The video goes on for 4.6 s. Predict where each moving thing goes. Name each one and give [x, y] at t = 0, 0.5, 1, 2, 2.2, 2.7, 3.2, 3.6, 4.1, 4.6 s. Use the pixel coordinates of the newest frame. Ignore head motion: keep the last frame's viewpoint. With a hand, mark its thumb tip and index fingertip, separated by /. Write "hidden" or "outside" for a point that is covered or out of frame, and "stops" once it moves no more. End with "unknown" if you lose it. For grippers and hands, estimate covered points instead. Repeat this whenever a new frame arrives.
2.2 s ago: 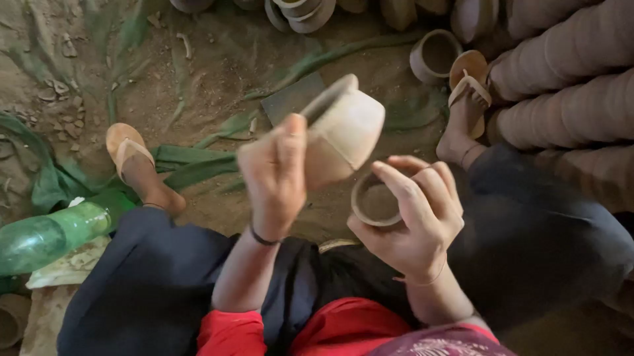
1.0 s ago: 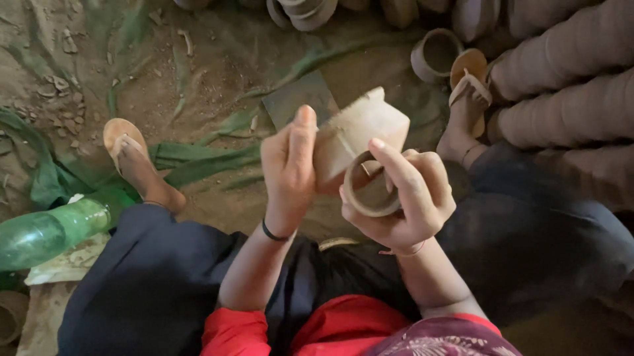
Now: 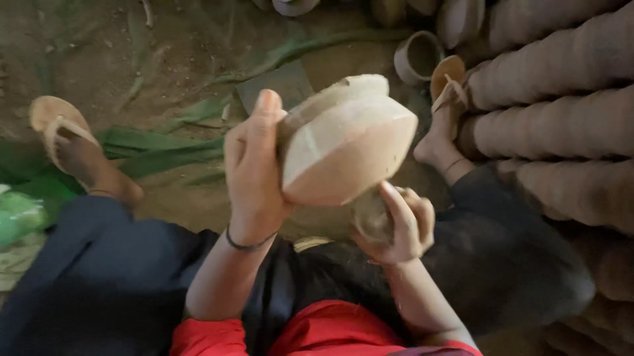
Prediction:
tan clay pot: [345, 141] [378, 158] [401, 134] [357, 155] [366, 164] [358, 183] [332, 182] [364, 153] [351, 165] [353, 136]
metal ring scraper: [376, 218] [447, 184] [484, 71] [446, 186] [450, 189] [434, 204] [372, 196] [448, 176] [421, 193] [473, 155]
left hand: [262, 100]/[307, 139] [332, 137]/[329, 167] [345, 81]/[374, 85] [269, 139]/[318, 128] [283, 157]/[319, 158] [307, 161]/[323, 187] [337, 131]/[350, 150] [310, 100]/[345, 108] [336, 117]/[357, 142] [306, 108]/[300, 135]
right hand: [358, 208]/[390, 187] [406, 169]/[459, 126] [490, 81]/[463, 43] [435, 214]/[446, 155] [442, 221]/[458, 161] [418, 230]/[407, 190] [344, 207]/[337, 171] [442, 201]/[440, 133] [400, 211]/[394, 173] [449, 174]/[451, 126]

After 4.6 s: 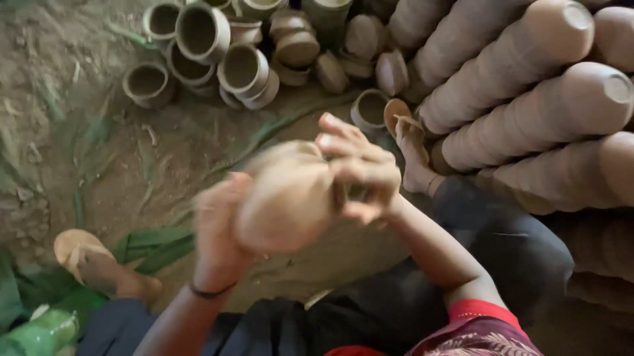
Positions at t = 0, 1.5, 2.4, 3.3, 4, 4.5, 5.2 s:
tan clay pot: [287, 198] [295, 199] [318, 189] [282, 167] [319, 223] [317, 200] [345, 214]
metal ring scraper: [355, 190] [356, 206] hidden hidden [393, 253] hidden hidden
left hand: [236, 188]/[245, 209] [235, 183]/[275, 191] [281, 188]/[295, 197] [203, 155]/[251, 134] [262, 211]/[289, 212] [272, 204]/[288, 224] [361, 275]/[347, 254]
right hand: [342, 210]/[328, 173] [347, 224]/[336, 174] [289, 265]/[259, 251] [446, 157]/[407, 129] [379, 274]/[370, 219] [305, 271]/[299, 247] [375, 147]/[338, 141]

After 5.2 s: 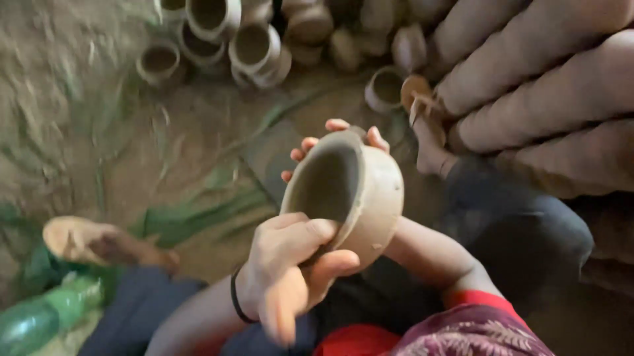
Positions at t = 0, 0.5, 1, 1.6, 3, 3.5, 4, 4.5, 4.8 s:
tan clay pot: [343, 198] [302, 177] [319, 195] [281, 162] [312, 231] [267, 238] [250, 242] [241, 238] [238, 238]
metal ring scraper: hidden hidden [345, 141] [350, 156] [319, 188] [269, 260] [229, 257] [224, 260] [230, 257]
left hand: [356, 257]/[343, 237] [276, 186]/[304, 195] [328, 238]/[304, 242] [217, 170]/[247, 162] [291, 248]/[302, 253] [243, 251]/[286, 251] [233, 265]/[256, 257] [220, 260]/[255, 252] [224, 257]/[252, 243]
right hand: [375, 132]/[336, 126] [320, 232]/[312, 180] [357, 135]/[321, 126] [371, 149]/[345, 127] [338, 178]/[320, 172] [251, 284]/[262, 225] [209, 273]/[207, 233] [205, 274]/[201, 237] [214, 270]/[211, 234]

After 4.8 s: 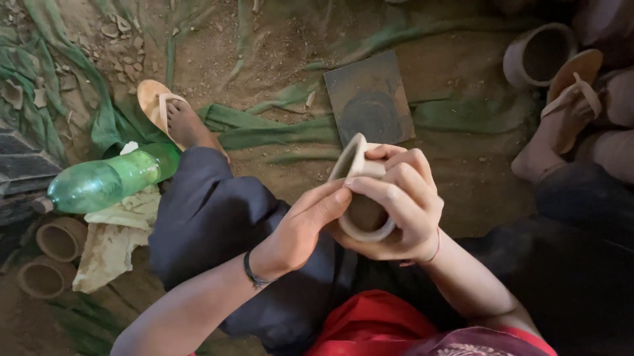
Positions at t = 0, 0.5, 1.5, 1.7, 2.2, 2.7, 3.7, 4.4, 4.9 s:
tan clay pot: [357, 173] [315, 174] [327, 178] [330, 175] [330, 174] [366, 206] [340, 201] [342, 209] [343, 209]
metal ring scraper: [366, 212] [405, 162] [379, 207] [381, 210] [359, 201] [349, 221] [330, 259] [416, 200] [423, 208]
left hand: [339, 192]/[368, 182] [308, 167]/[317, 147] [341, 192]/[345, 170] [338, 184]/[342, 161] [331, 181]/[345, 166] [368, 236]/[373, 215] [296, 176]/[351, 176] [343, 205]/[352, 184] [343, 205]/[352, 181]
right hand: [337, 213]/[354, 177] [442, 150]/[405, 117] [353, 209]/[379, 179] [356, 212]/[378, 174] [341, 200]/[357, 172] [389, 146]/[380, 137] [329, 265]/[317, 239] [453, 189]/[371, 185] [458, 229]/[373, 190]

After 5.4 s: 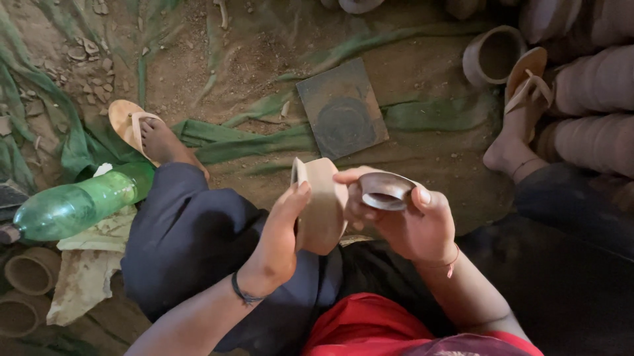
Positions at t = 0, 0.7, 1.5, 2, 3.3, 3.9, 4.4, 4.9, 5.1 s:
tan clay pot: [320, 205] [334, 205] [366, 230] [358, 225] [359, 213] [378, 224] [367, 224] [367, 223] [382, 234]
metal ring scraper: [386, 192] [324, 258] [394, 175] [391, 207] [379, 171] [380, 158] [376, 173] [398, 185] [379, 165]
left hand: [303, 191]/[326, 180] [287, 225]/[347, 196] [320, 275]/[377, 223] [327, 253]/[374, 209] [321, 243]/[366, 211] [372, 278]/[375, 247] [354, 216]/[377, 205] [344, 266]/[373, 248] [376, 299]/[353, 280]
right hand: [418, 190]/[339, 182] [334, 229]/[328, 209] [376, 186]/[365, 157] [372, 217]/[369, 170] [365, 200]/[356, 156] [380, 168]/[364, 164] [375, 185]/[362, 149] [370, 201]/[373, 162] [389, 167]/[366, 179]

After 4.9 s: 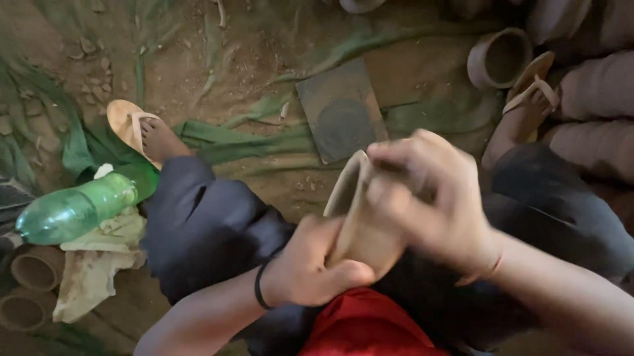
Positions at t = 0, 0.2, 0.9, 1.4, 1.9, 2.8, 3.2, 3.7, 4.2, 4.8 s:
tan clay pot: [365, 218] [380, 227] [364, 198] [369, 199] [362, 199] [366, 208] [364, 201] [382, 222] [366, 197] [369, 203]
metal ring scraper: [398, 178] [380, 155] [381, 232] [369, 235] [370, 235] [393, 243] [347, 265] [378, 148] [355, 246] [365, 248]
left hand: [339, 262]/[371, 242] [372, 293]/[350, 273] [320, 231]/[386, 213] [335, 210]/[348, 236] [339, 213]/[375, 221] [360, 233]/[369, 253] [314, 178]/[380, 181] [382, 292]/[370, 273] [305, 190]/[367, 186] [321, 217]/[385, 208]
right hand: [368, 194]/[373, 153] [390, 157]/[366, 169] [363, 247]/[371, 183] [347, 243]/[350, 201] [353, 252]/[354, 203] [375, 264]/[371, 210] [371, 258]/[347, 237] [394, 154]/[370, 160] [359, 237]/[344, 208] [348, 264]/[356, 209]

